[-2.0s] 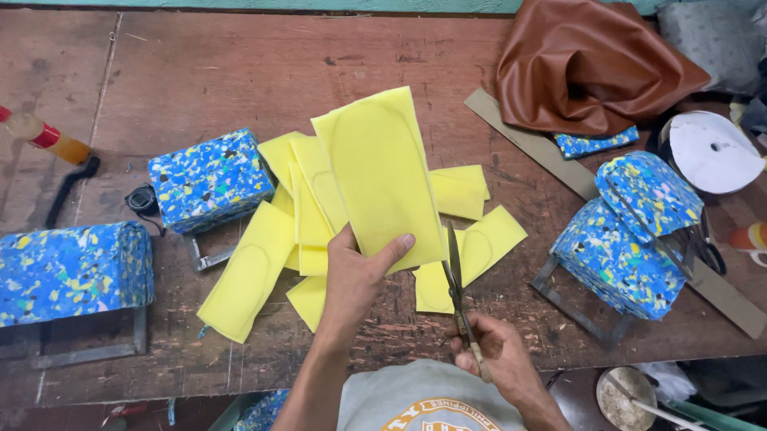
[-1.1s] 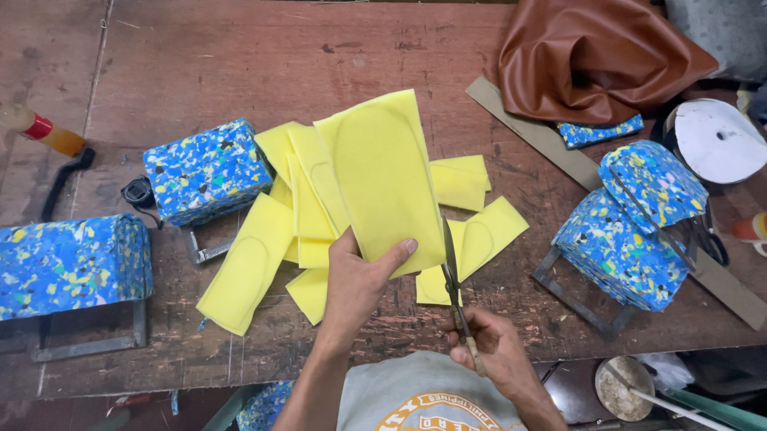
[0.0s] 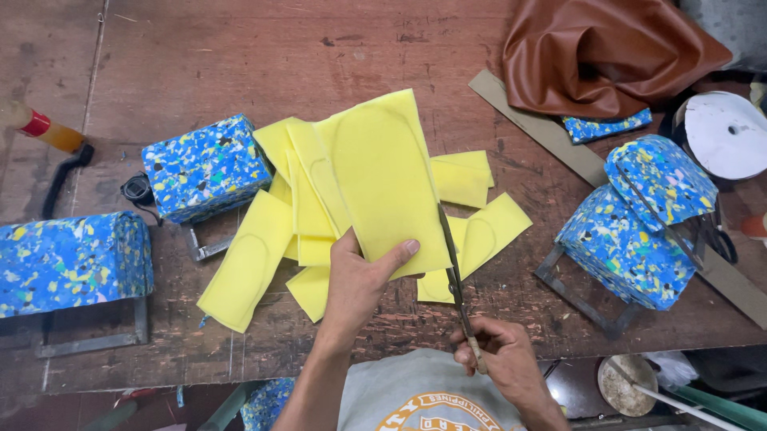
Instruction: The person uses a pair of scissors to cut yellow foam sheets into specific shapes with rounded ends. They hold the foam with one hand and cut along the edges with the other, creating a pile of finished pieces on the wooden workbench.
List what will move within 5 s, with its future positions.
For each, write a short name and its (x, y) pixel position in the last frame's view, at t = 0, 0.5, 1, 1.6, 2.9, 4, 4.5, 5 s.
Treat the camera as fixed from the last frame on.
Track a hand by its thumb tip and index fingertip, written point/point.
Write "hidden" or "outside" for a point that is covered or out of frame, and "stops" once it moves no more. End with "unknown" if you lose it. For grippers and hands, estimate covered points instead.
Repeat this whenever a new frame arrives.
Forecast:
metal scissors: (458, 291) (460, 294) (466, 296) (468, 299) (477, 295) (478, 298) (476, 301) (473, 305)
yellow foam sheet: (385, 184) (389, 190) (400, 200) (409, 215) (425, 244) (428, 269) (423, 289) (407, 296)
left hand: (413, 243)/(402, 225) (418, 252)/(409, 234) (426, 265)/(418, 246) (426, 252)/(415, 232) (441, 281)/(433, 261) (436, 277)/(427, 248) (438, 267)/(431, 248) (427, 275)/(422, 255)
right hand: (456, 355)/(456, 341) (457, 360)/(457, 339) (462, 362)/(462, 340) (463, 367)/(461, 342) (467, 363)/(466, 339) (472, 368)/(469, 344) (473, 371)/(471, 341) (472, 378)/(473, 348)

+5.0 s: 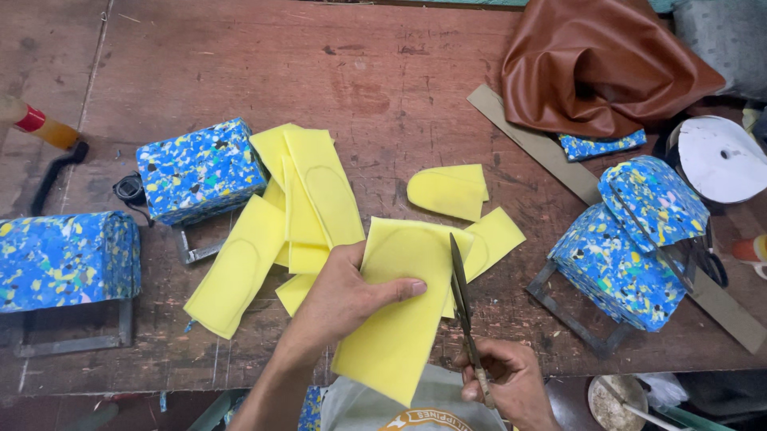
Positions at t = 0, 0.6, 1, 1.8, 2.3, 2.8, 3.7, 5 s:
metal scissors: (464, 318) (462, 323) (461, 322) (457, 326) (453, 330) (456, 333) (464, 338) (462, 338)
yellow foam sheet: (399, 306) (380, 309) (373, 311) (355, 323) (339, 325) (331, 324) (347, 334) (324, 331)
left hand: (420, 286)/(415, 266) (408, 294)/(406, 269) (403, 296)/(403, 271) (387, 313)/(387, 289) (373, 317)/(378, 290) (367, 320)/(372, 293) (387, 334)/(391, 311) (357, 340)/(369, 317)
right hand: (461, 392)/(462, 362) (461, 395)/(463, 368) (462, 391)/(462, 364) (461, 400)/(461, 371) (462, 403)/(461, 375) (466, 405)/(465, 376) (466, 406)/(462, 365) (481, 407)/(478, 378)

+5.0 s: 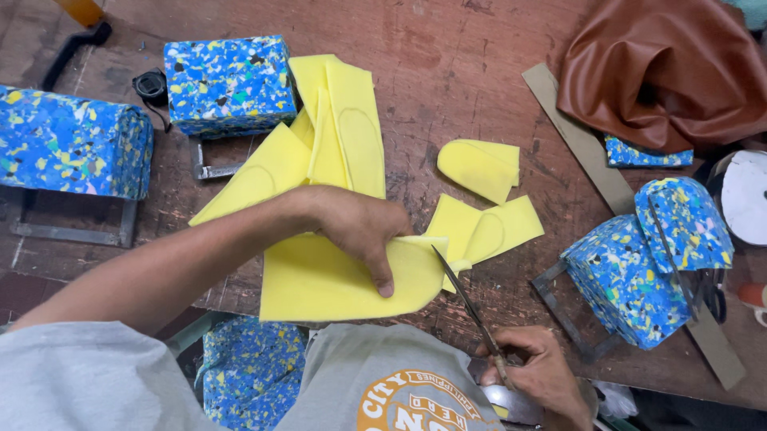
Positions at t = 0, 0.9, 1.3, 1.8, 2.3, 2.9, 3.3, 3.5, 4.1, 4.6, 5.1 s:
metal scissors: (475, 315) (483, 317) stops
yellow foam sheet: (348, 280) (402, 218) (416, 216) (418, 205) (416, 197) (420, 188) (421, 191) (419, 191) (432, 201) (434, 204) (437, 213)
left hand: (382, 297)/(395, 276) (429, 346)/(430, 278) (433, 380)/(421, 343) (427, 407)/(408, 377) (447, 238)/(443, 215) (459, 240)/(449, 215) (458, 246)/(450, 224) (454, 246)/(446, 222) (456, 259)/(450, 235) (456, 263)/(451, 239) (458, 272)/(452, 244)

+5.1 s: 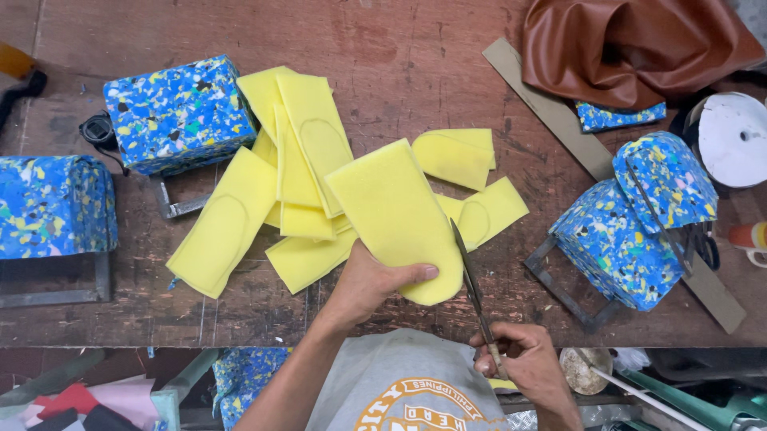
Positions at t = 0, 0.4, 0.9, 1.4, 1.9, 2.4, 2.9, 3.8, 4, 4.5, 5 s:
metal scissors: (477, 302) (484, 295) (513, 292) (517, 306) (479, 254) (478, 251) (518, 262) (466, 302) (465, 302) (465, 297) (462, 291)
yellow foam sheet: (394, 220) (403, 222) (405, 99) (406, 69) stops
yellow foam sheet: (451, 208) (451, 208) (451, 208) (451, 208) (451, 208) (451, 208) (462, 304) (422, 185) (423, 187) (428, 190) (430, 193)
thin yellow foam offcut strip: hidden hidden (423, 259) (436, 263) (387, 294) (208, 380) hidden hidden hidden hidden hidden
left hand: (433, 272)/(425, 242) (426, 269)/(421, 249) (426, 141)/(400, 136) (430, 273)/(421, 225) (346, 296)/(344, 294) (333, 324)/(329, 293) (417, 287)/(439, 260) (419, 222)/(412, 203) (420, 224)/(413, 204) (425, 228)/(418, 210) (425, 226)/(418, 208)
right hand: (477, 365)/(475, 346) (479, 356)/(478, 336) (501, 345)/(497, 334) (501, 345)/(498, 338) (459, 284)/(465, 280) (451, 284)/(456, 274) (503, 312)/(504, 285) (459, 358)/(456, 331) (459, 358)/(455, 331) (459, 353)/(456, 330) (458, 352)/(457, 336)

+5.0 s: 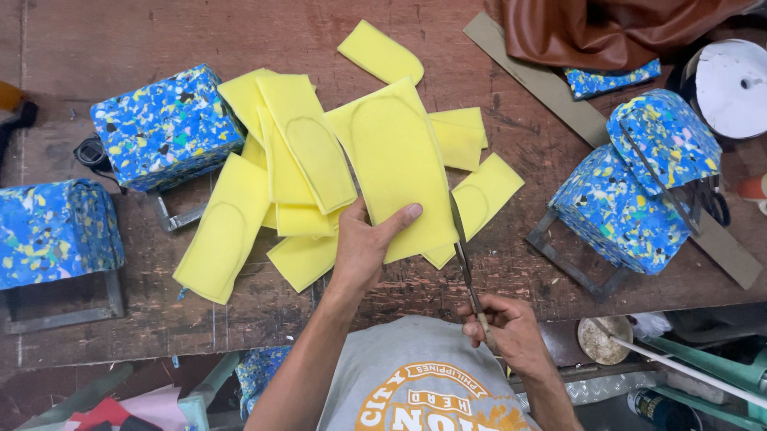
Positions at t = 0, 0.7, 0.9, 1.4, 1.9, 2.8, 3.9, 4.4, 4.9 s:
metal scissors: (465, 271) (463, 271) (466, 271) (467, 271) (468, 271) (474, 272) (482, 274) (474, 271) (469, 275)
yellow foam sheet: (395, 172) (395, 176) (401, 183) (405, 185) (409, 198) (422, 215) (435, 235) (424, 232) (416, 254)
left hand: (415, 209)/(409, 192) (416, 215)/(407, 197) (421, 222)/(413, 205) (424, 224)/(417, 210) (429, 237)/(423, 224) (439, 253)/(433, 239) (448, 272)/(444, 259) (435, 252)/(429, 233) (433, 237)/(428, 227)

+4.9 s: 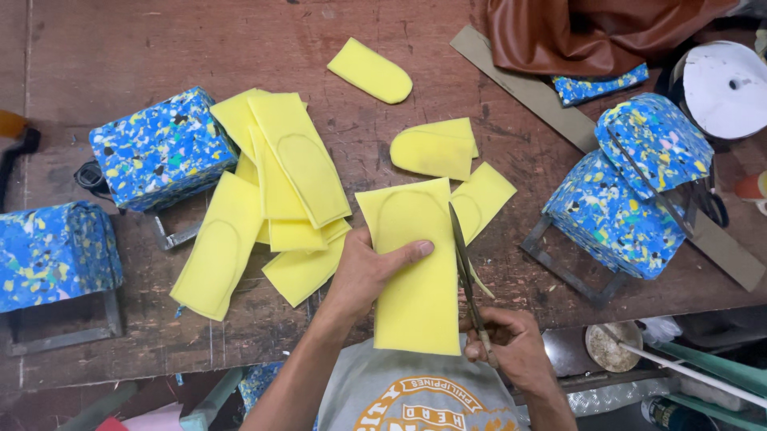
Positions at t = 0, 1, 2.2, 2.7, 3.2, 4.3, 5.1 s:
metal scissors: (467, 285) (467, 286) (464, 291) (461, 292) (461, 294) (466, 285) (476, 265)
yellow foam sheet: (412, 266) (402, 277) (374, 294) (360, 295) (353, 299) (351, 259) (384, 204)
left hand: (427, 248)/(423, 238) (422, 257)/(419, 244) (408, 283)/(404, 268) (397, 288)/(390, 273) (387, 296)/(381, 276) (342, 203)/(379, 229) (428, 218)/(415, 198)
right hand: (466, 352)/(463, 328) (469, 354)/(469, 331) (471, 362)/(470, 334) (471, 363)/(470, 337) (470, 363)/(469, 337) (474, 348)/(471, 331) (470, 326)/(470, 312)

